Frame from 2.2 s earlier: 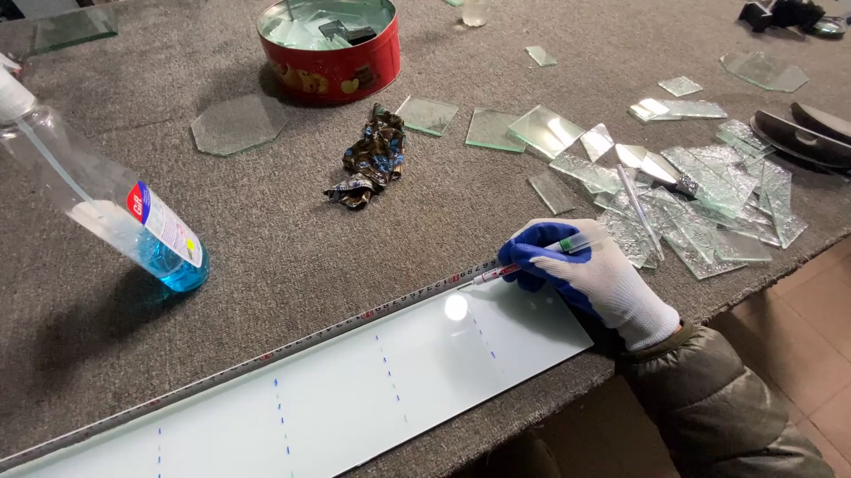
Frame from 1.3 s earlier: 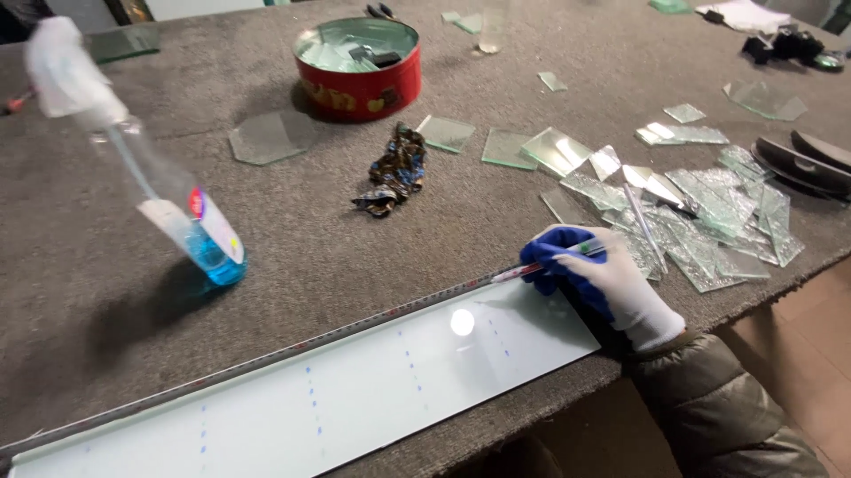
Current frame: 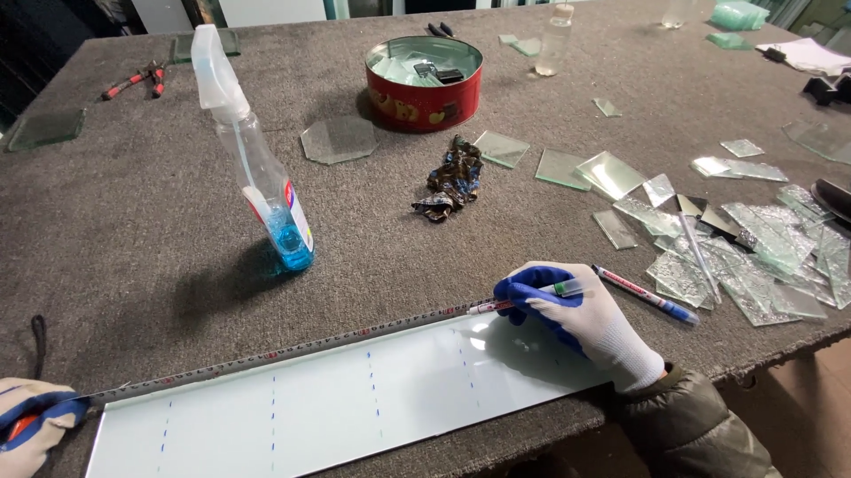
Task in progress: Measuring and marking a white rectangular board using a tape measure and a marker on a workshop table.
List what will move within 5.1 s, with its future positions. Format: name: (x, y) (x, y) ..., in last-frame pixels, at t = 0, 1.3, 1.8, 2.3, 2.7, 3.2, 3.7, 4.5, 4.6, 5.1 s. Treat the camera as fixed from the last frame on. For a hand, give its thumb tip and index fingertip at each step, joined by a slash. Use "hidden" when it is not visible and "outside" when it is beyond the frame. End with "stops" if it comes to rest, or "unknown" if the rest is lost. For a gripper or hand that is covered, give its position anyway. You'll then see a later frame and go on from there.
orange tape measure with metal blade: (312, 345) hidden (320, 345) (336, 337) (337, 338) (339, 337) (338, 339) (340, 335) (340, 335) (330, 337)
thin white marker with clear cap: (523, 299) (519, 300) (523, 302) (453, 327) (440, 323) (435, 323) (436, 324) (439, 320) (408, 331) (341, 349)
right hand: (510, 290)/(497, 298) (497, 293)/(494, 300) (515, 296)/(499, 299) (433, 324)/(426, 329) (418, 322)/(410, 323) (411, 324)/(408, 329) (414, 325)/(407, 327) (420, 313)/(422, 320) (390, 337)/(386, 328) (325, 347)/(317, 348)

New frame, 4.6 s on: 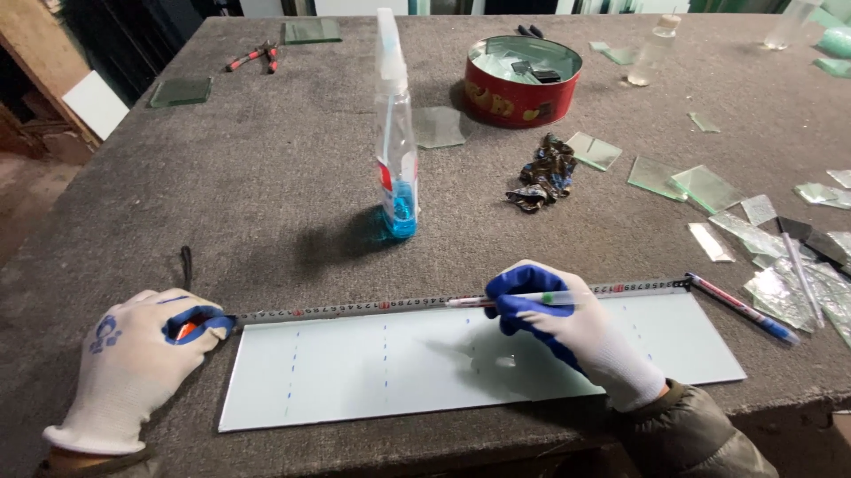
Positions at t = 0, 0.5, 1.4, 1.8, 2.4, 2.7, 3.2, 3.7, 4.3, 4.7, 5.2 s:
orange tape measure with metal blade: (428, 301) (421, 302) (416, 302) (419, 302) (379, 301) (346, 303) stops
thin white marker with clear cap: (513, 300) (457, 304) (458, 305) (459, 303) (410, 301) (373, 296) (371, 289) (357, 302) (361, 295) (365, 299) (370, 299)
right hand: (498, 303)/(490, 295) (448, 299)/(431, 302) (446, 301)/(432, 301) (450, 296)/(434, 301) (399, 294)/(389, 298) (358, 294)/(353, 294) (365, 280)/(357, 279) (358, 298)/(346, 289) (361, 293)/(348, 285) (361, 291)/(343, 295) (353, 292)/(345, 286)

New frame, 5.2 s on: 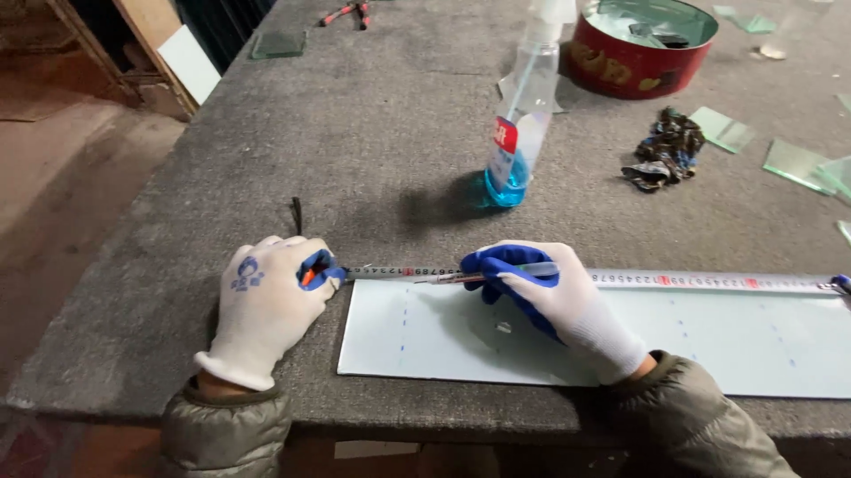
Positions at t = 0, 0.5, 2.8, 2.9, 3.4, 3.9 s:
orange tape measure with metal blade: (452, 271) (441, 270) (540, 292) (547, 303) (534, 309) (482, 295)
thin white marker with clear cap: (492, 275) (481, 275) hidden outside outside outside
left hand: (334, 280)/(327, 275) (333, 275)/(324, 277) (321, 298)/(324, 295) (318, 304)/(323, 302) (309, 313)/(312, 302) (266, 301)/(267, 303)

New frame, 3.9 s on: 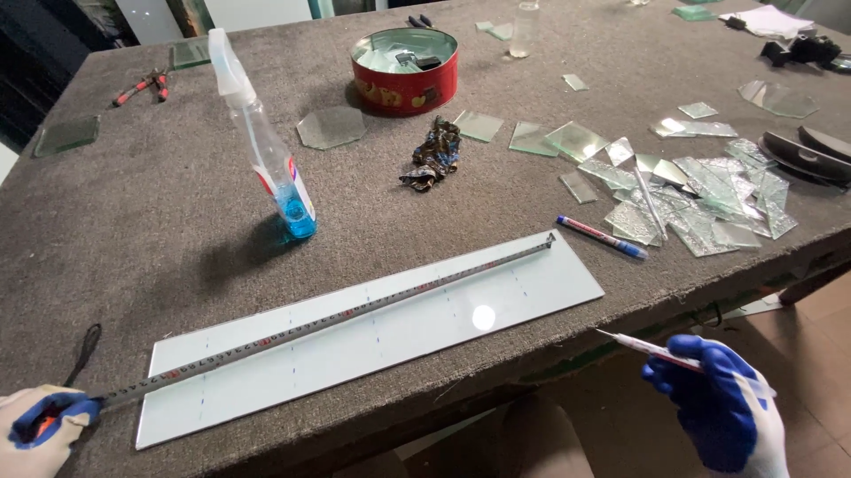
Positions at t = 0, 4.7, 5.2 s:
orange tape measure with metal blade: (339, 316) hidden (357, 337)
thin white marker with clear cap: (685, 362) (475, 283) (476, 284)
right hand: (677, 377)/(669, 356) (467, 278)/(458, 281) (468, 278)/(459, 283)

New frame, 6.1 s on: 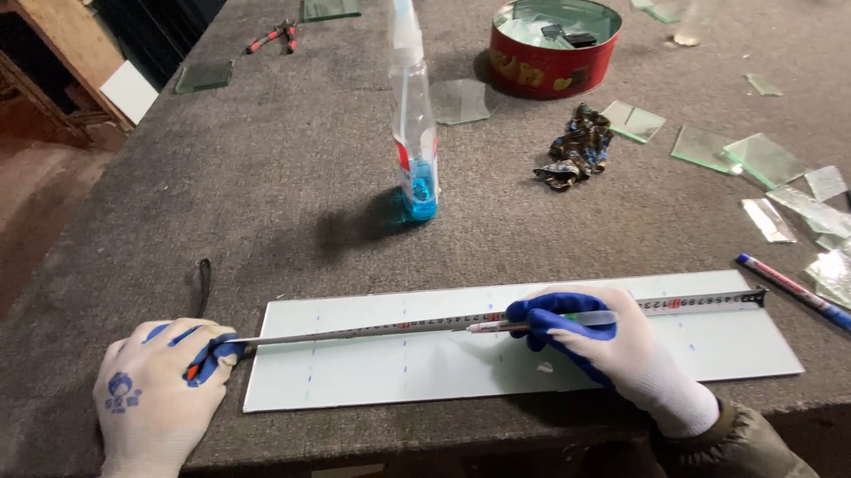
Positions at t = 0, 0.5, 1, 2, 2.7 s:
orange tape measure with metal blade: (465, 320) (465, 321) (465, 320) (440, 321) (403, 323)
thin white marker with clear cap: (539, 323) (538, 324) (539, 324) (476, 327) (443, 328)
right hand: (533, 318)/(514, 317) (532, 327)/(513, 316) (533, 328)/(514, 318) (468, 325)/(453, 317) (434, 334)/(422, 322)

